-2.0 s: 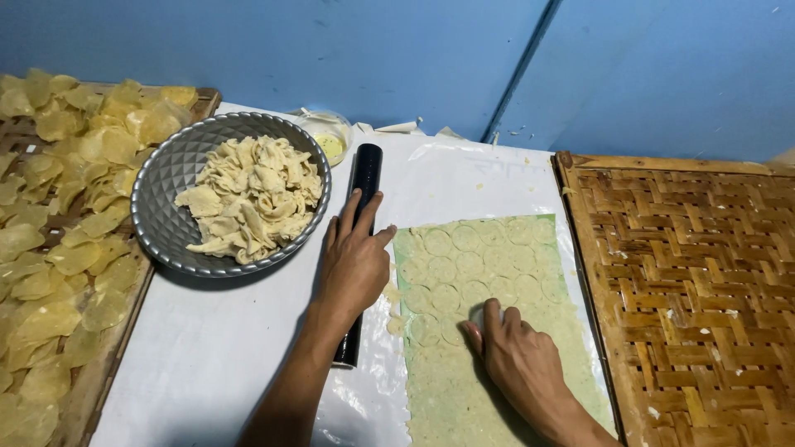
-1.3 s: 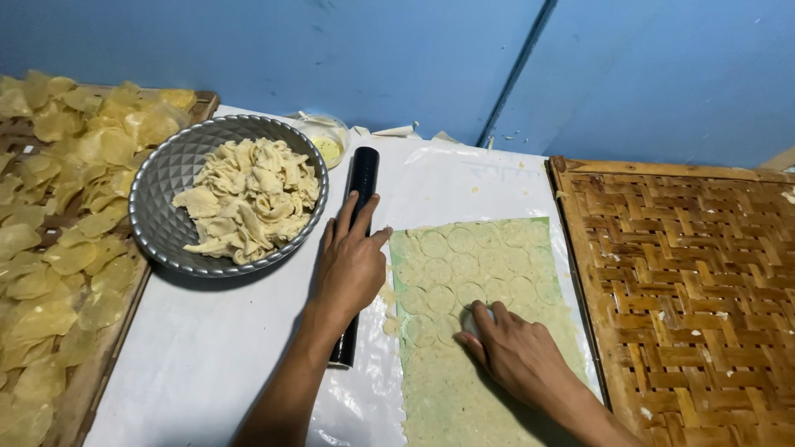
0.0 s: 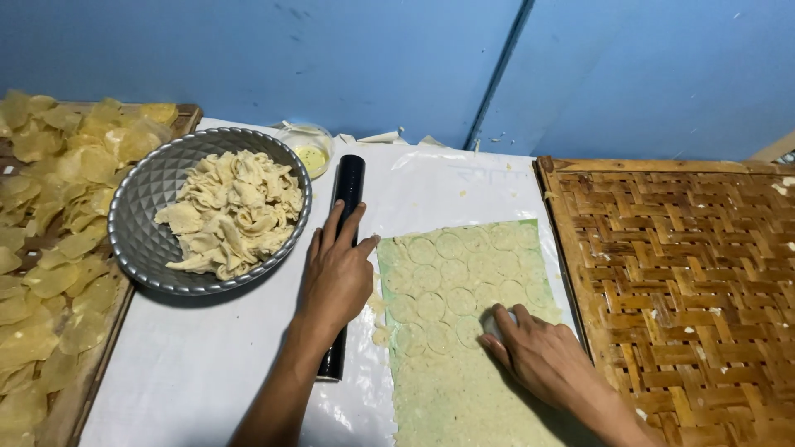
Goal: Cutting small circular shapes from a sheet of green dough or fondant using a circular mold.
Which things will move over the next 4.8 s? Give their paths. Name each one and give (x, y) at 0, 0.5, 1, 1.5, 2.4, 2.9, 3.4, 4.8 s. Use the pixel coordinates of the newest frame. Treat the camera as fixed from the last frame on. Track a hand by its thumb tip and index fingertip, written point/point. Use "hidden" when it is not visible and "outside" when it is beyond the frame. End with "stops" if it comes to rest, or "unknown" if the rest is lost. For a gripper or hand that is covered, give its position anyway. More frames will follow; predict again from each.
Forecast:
small translucent round mold: (494, 323) (526, 316) (524, 320) (522, 321) (553, 318) (547, 311) (548, 309) (405, 366)
right hand: (483, 338)/(495, 322) (524, 323)/(530, 310) (509, 327)/(530, 315) (511, 334)/(522, 318) (540, 328)/(563, 327) (535, 321)/(559, 317) (535, 316)/(559, 315) (397, 387)/(415, 353)

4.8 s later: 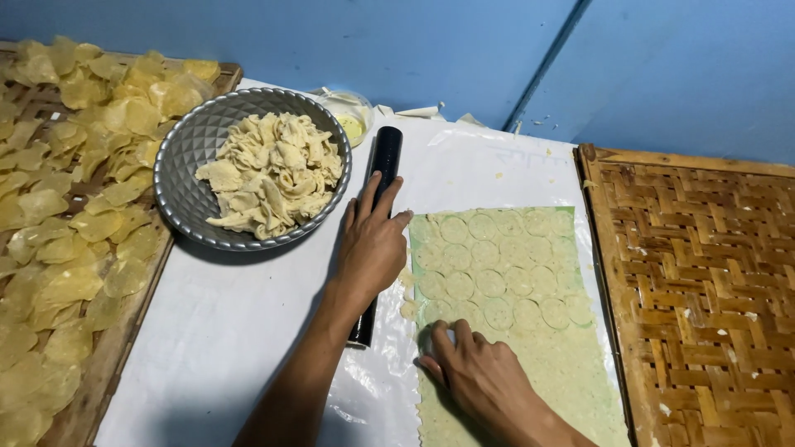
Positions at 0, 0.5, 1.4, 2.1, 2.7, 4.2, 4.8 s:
small translucent round mold: (430, 341) (474, 343) (469, 339) (508, 355) (497, 343) (546, 340) (524, 332)
black rolling pin: (374, 235) (374, 235) (374, 235) (374, 235) (374, 235) (378, 224) (383, 221)
left hand: (392, 237)/(413, 220) (388, 241)/(412, 220) (389, 239)/(414, 217) (394, 236)/(410, 218) (392, 236)/(413, 218) (414, 207)/(410, 211) (407, 196)/(410, 199)
right hand: (420, 360)/(440, 329) (466, 356)/(480, 327) (451, 355)/(471, 325) (496, 372)/(513, 337) (482, 360)/(501, 336) (539, 347)/(553, 343) (508, 344)/(527, 326)

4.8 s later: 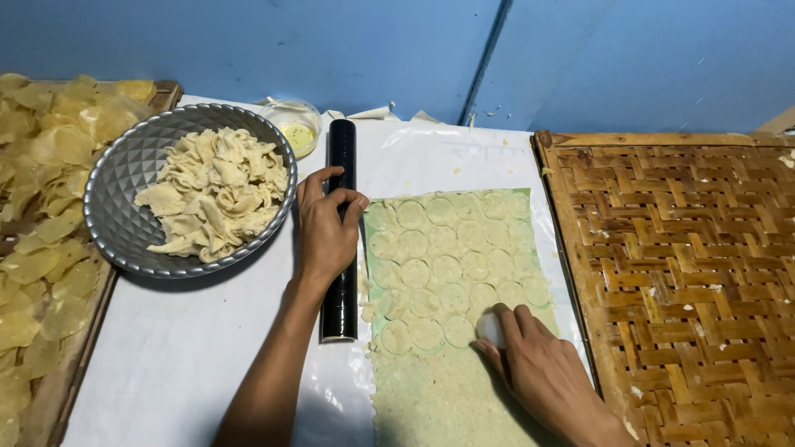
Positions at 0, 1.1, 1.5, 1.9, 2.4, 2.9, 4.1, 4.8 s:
small translucent round mold: (491, 328) (488, 326) (513, 326) (522, 327) (519, 317) (557, 317) (547, 319) (398, 374)
right hand: (475, 342)/(494, 321) (471, 342)/(489, 324) (512, 334)/(520, 315) (509, 340)/(523, 315) (502, 331)/(523, 314) (555, 329)/(564, 307) (532, 328)/(559, 322) (387, 396)/(409, 361)

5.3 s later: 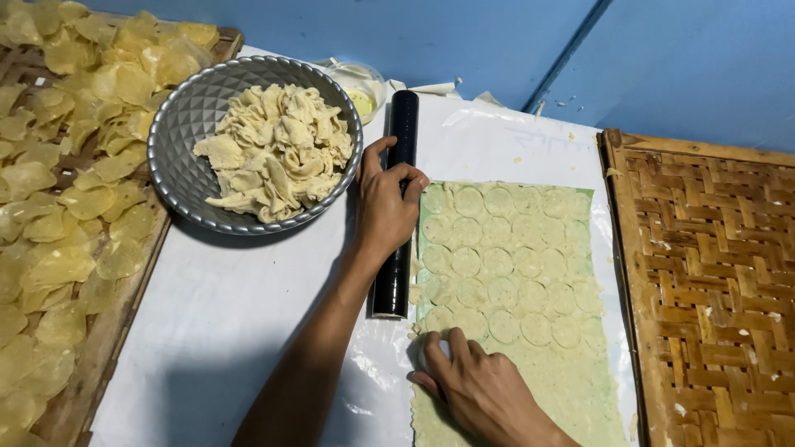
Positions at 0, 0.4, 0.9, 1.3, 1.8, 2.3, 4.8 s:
small translucent round mold: (434, 351) (440, 347) (472, 360) (467, 354) (465, 354) (509, 358) hidden
green sheet of rolled dough: (508, 304) (508, 304) (508, 304) (508, 304) (508, 304) (508, 304) (512, 267)
left hand: (421, 181)/(423, 183) (423, 181)/(423, 186) (421, 181)/(420, 184) (421, 181)/(421, 185) (420, 181)/(422, 187) (419, 180)/(421, 185) (419, 156)/(435, 134)
right hand: (412, 375)/(435, 339) (415, 365)/(442, 337) (459, 378)/(477, 341) (442, 364)/(476, 350) (446, 375)/(463, 345) (495, 374)/(510, 344) unknown

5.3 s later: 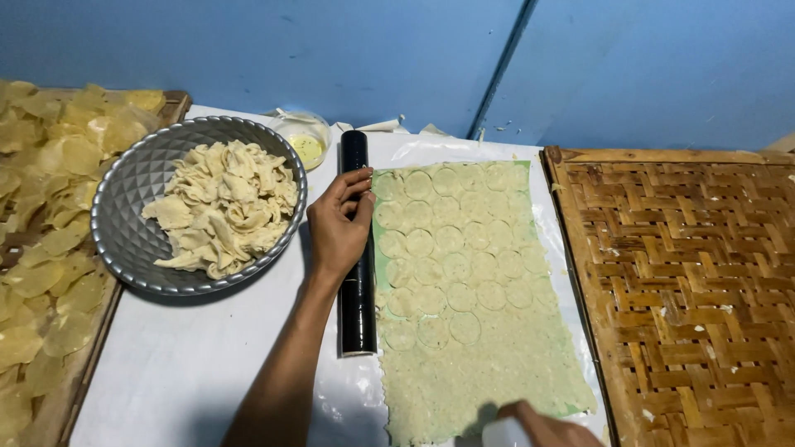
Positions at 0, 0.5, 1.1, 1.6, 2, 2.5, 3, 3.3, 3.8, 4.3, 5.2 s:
small translucent round mold: (504, 433) (500, 327) (493, 322) (493, 314) (495, 314) (546, 316) (524, 314) (522, 314) (523, 309) (565, 314) (554, 313)
right hand: outside/(497, 419) (488, 338)/(504, 321) (477, 335)/(494, 317) (478, 330)/(495, 312) (478, 326)/(499, 315) (539, 327)/(549, 302) (509, 322)/(534, 316) (507, 325)/(523, 314) (506, 323)/(526, 316) (559, 323)/(567, 304) (536, 321)/(558, 317)

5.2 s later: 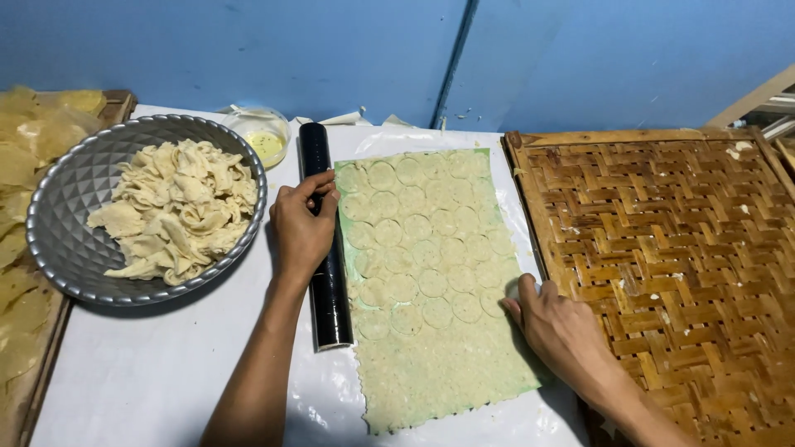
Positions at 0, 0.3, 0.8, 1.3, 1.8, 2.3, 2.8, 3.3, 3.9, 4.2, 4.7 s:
small translucent round mold: (522, 294) (526, 288) (386, 361) (385, 360) (400, 368) (392, 362) (380, 350) (383, 344) (421, 339) (443, 344) (413, 352)
green sheet of rolled dough: (434, 276) (434, 276) (434, 276) (434, 276) (435, 280) (441, 273) (453, 273) (454, 273) (454, 280) (454, 277) (438, 267)
black rolling pin: (323, 233) (323, 233) (323, 233) (312, 240) (305, 240) stops
left hand: (333, 195)/(335, 172) (336, 195)/(337, 173) (335, 196)/(339, 172) (322, 231)/(323, 167) (368, 218)/(325, 178) (339, 199)/(354, 167) (357, 201)/(366, 180) (364, 199)/(379, 176) (370, 186)/(374, 206) (363, 186)/(369, 195) (348, 181)/(354, 194)
right hand: (505, 303)/(526, 298) (517, 293)/(543, 293) (373, 382)/(394, 349) (370, 376)/(391, 343) (383, 385)/(406, 353) (379, 383)/(398, 343) (363, 367)/(387, 330) (366, 366)/(379, 335) (416, 351)/(431, 322) (435, 357)/(448, 326) (398, 369)/(417, 338)

